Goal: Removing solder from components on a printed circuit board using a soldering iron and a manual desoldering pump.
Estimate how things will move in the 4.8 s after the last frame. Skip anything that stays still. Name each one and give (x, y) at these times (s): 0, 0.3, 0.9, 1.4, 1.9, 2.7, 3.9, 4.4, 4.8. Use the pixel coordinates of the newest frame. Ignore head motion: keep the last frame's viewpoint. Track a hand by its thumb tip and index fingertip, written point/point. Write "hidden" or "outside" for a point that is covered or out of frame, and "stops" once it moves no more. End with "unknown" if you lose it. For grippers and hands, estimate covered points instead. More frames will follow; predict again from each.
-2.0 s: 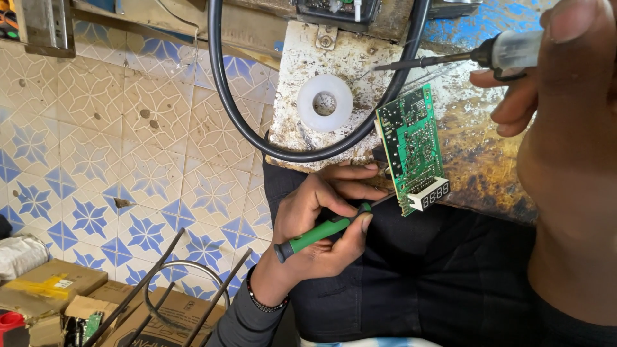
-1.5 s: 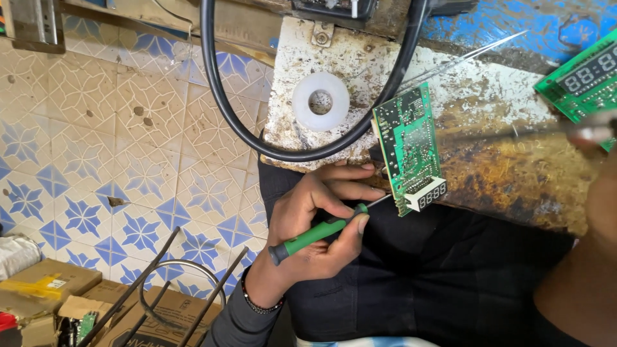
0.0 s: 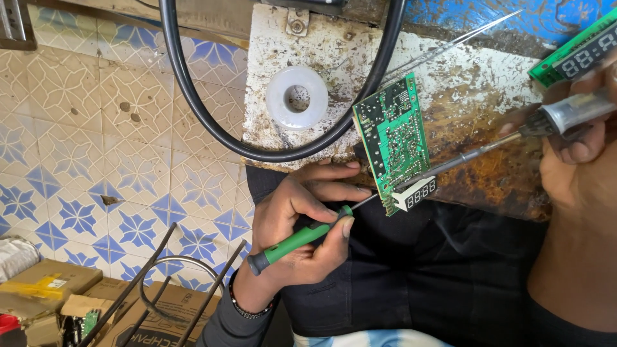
soldering iron with silver handle: (545, 121) (542, 120) (543, 120) (552, 124) (544, 119) (532, 119) (528, 118) (526, 119) (541, 119)
right hand: (616, 87)/(571, 121) outside/(579, 91) (600, 95)/(576, 98) (591, 118)/(584, 133) (599, 96)/(582, 82) (602, 73)/(578, 68) (599, 75)/(570, 76) (596, 70)/(569, 77) (612, 93)/(586, 71)

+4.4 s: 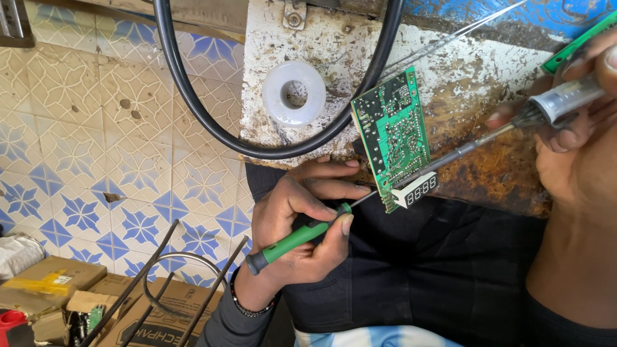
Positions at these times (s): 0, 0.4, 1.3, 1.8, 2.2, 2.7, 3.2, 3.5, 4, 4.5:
soldering iron with silver handle: (530, 114) (545, 114) (533, 113) (536, 111) (544, 117) (541, 116) (543, 116) (548, 115) (560, 114) (547, 108)
right hand: (604, 63)/(575, 70) outside/(592, 64) (604, 73)/(587, 57) (575, 107)/(597, 52) (612, 103)/(581, 104) (606, 111)/(584, 91) (607, 108)/(579, 105) (611, 102)/(579, 145) (581, 111)/(593, 130) (598, 91)/(574, 110)

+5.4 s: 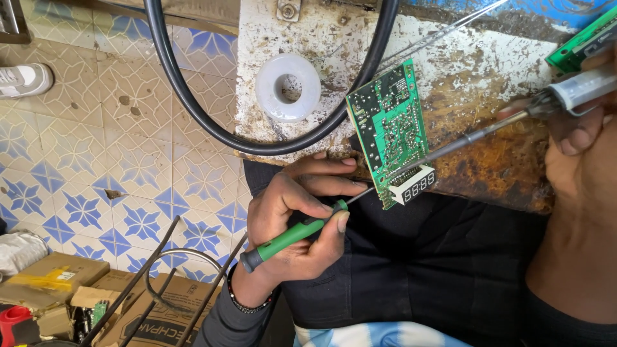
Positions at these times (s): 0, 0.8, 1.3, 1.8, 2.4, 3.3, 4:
soldering iron with silver handle: (547, 102) (551, 127) (574, 148) (595, 167) (571, 129) (559, 125) (558, 128)
right hand: outside/(581, 55) (585, 122)/(595, 94) unknown

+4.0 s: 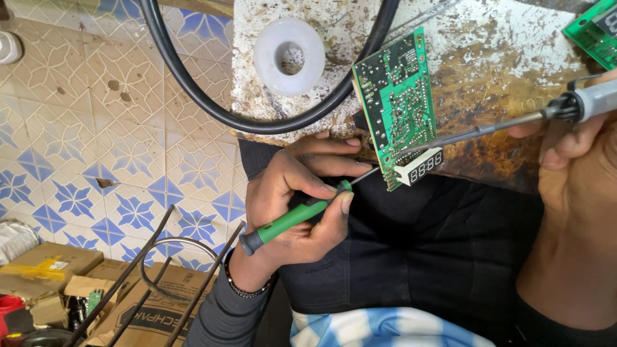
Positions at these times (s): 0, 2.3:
soldering iron with silver handle: (567, 108) (503, 184)
right hand: outside/(568, 136) (469, 227)/(473, 199)

